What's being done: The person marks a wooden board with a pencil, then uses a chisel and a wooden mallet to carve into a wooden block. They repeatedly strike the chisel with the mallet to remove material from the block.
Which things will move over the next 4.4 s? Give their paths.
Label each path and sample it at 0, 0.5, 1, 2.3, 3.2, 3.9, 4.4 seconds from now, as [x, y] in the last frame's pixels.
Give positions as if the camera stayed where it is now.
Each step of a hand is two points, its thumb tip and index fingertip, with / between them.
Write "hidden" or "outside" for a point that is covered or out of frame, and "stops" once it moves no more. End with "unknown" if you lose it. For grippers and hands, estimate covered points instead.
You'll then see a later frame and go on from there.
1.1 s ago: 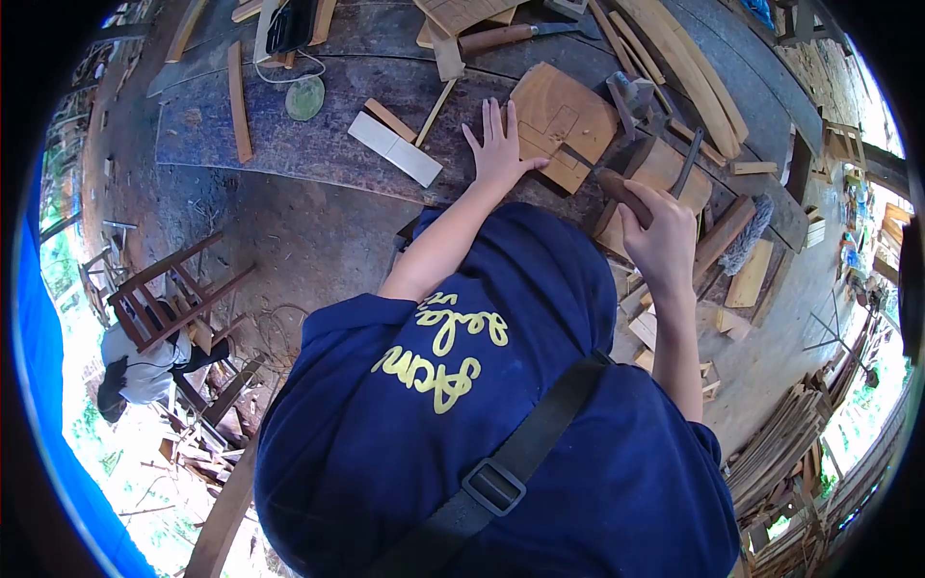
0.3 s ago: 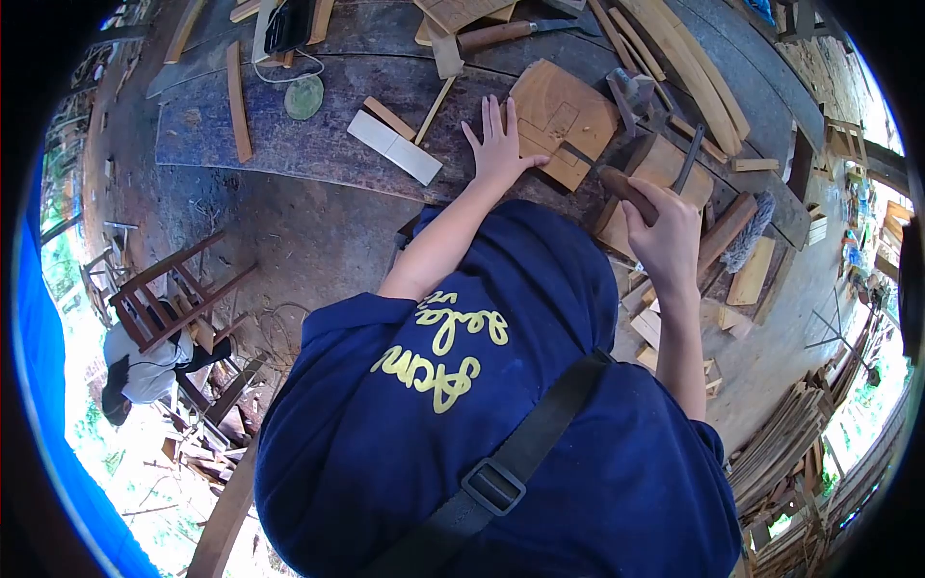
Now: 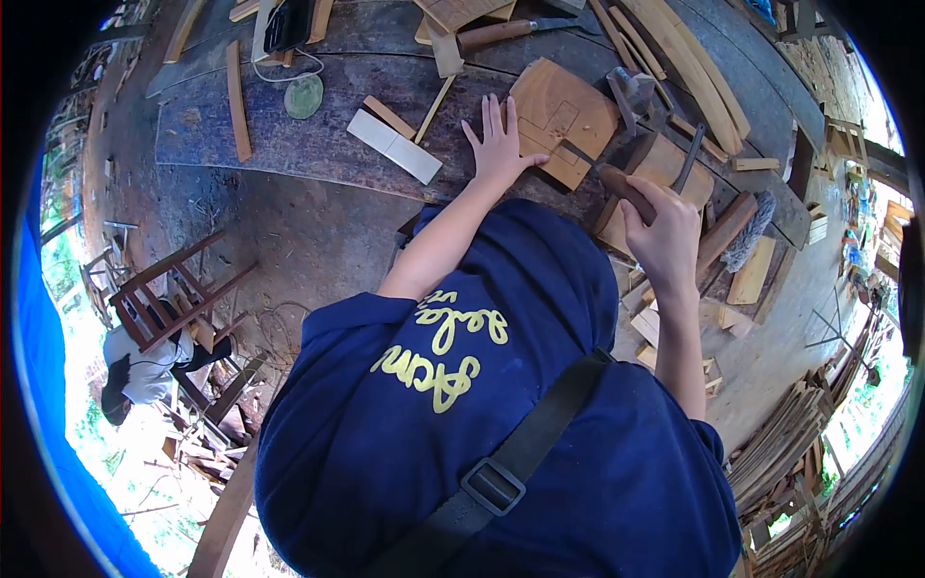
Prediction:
chisel with dark wooden handle: [610, 178] [610, 175] hidden [619, 175] [615, 151] [628, 127] [634, 113]

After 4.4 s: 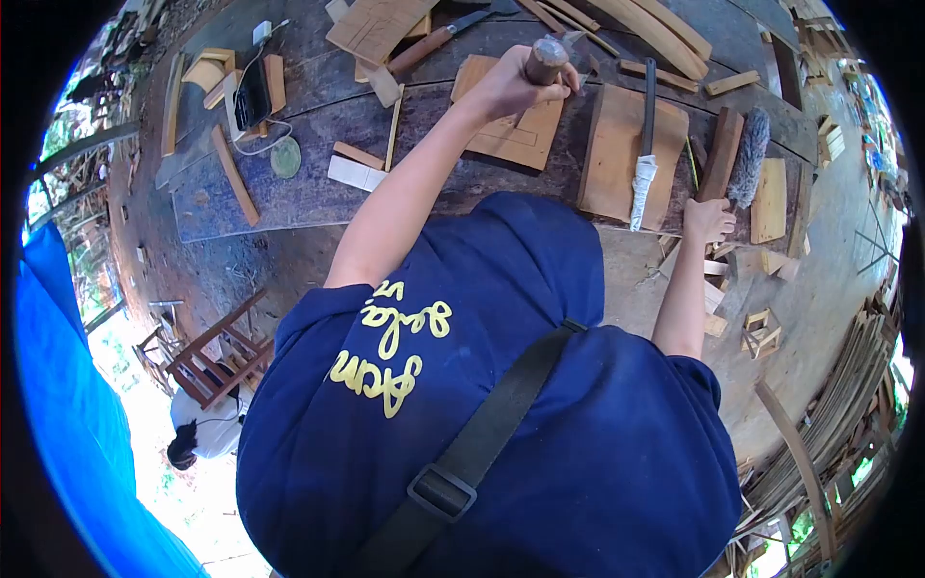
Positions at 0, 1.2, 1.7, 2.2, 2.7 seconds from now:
long brown wooden mallet stick: [718, 162] [642, 74] [617, 72] [581, 68] [614, 55]
left hand: [567, 94]/[573, 89] [562, 96]/[565, 93] [554, 99]/[557, 95] [550, 99]/[556, 92] [549, 99]/[550, 98]
right hand: [694, 205]/[724, 206] [658, 183]/[675, 164] [635, 184]/[645, 178] [630, 169]/[637, 146] [632, 171]/[642, 154]

